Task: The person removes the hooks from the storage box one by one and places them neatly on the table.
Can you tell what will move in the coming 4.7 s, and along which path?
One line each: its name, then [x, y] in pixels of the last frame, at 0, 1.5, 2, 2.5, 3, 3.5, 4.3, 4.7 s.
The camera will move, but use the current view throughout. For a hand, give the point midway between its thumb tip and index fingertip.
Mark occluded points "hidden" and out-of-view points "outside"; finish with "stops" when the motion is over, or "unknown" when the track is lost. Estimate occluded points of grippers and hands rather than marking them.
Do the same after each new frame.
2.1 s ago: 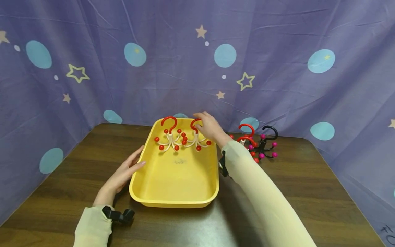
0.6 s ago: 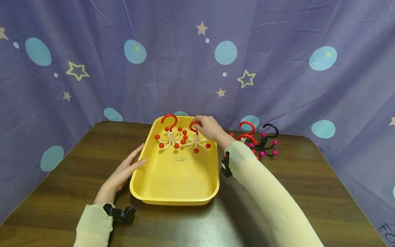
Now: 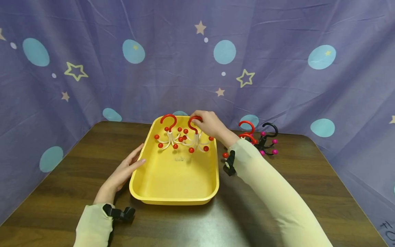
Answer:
white multi-prong hanger with red hook and red ball tips: [197, 137] [219, 131] [229, 129] [240, 128] [257, 131] [274, 137] [278, 152] [277, 154]
right hand: [186, 120] [209, 107] [222, 104] [236, 101] [257, 104] [275, 112] [276, 130] [277, 134]

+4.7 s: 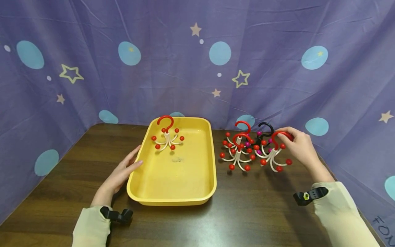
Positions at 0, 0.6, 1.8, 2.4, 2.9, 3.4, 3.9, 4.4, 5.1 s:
right hand: [272, 133] [269, 137] [263, 132] [245, 123] [223, 121] [202, 119] [182, 116] [167, 120] [157, 119]

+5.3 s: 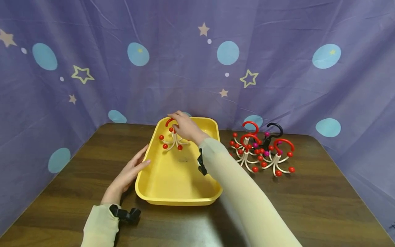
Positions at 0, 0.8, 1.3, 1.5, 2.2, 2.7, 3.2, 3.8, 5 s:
white multi-prong hanger with red hook and red ball tips: [175, 137] [183, 140] [185, 141] [187, 140] [196, 144] [206, 144] [221, 147] [239, 154] [253, 171]
right hand: [165, 121] [174, 124] [176, 122] [177, 122] [188, 122] [202, 120] [218, 122] [238, 130] [251, 151]

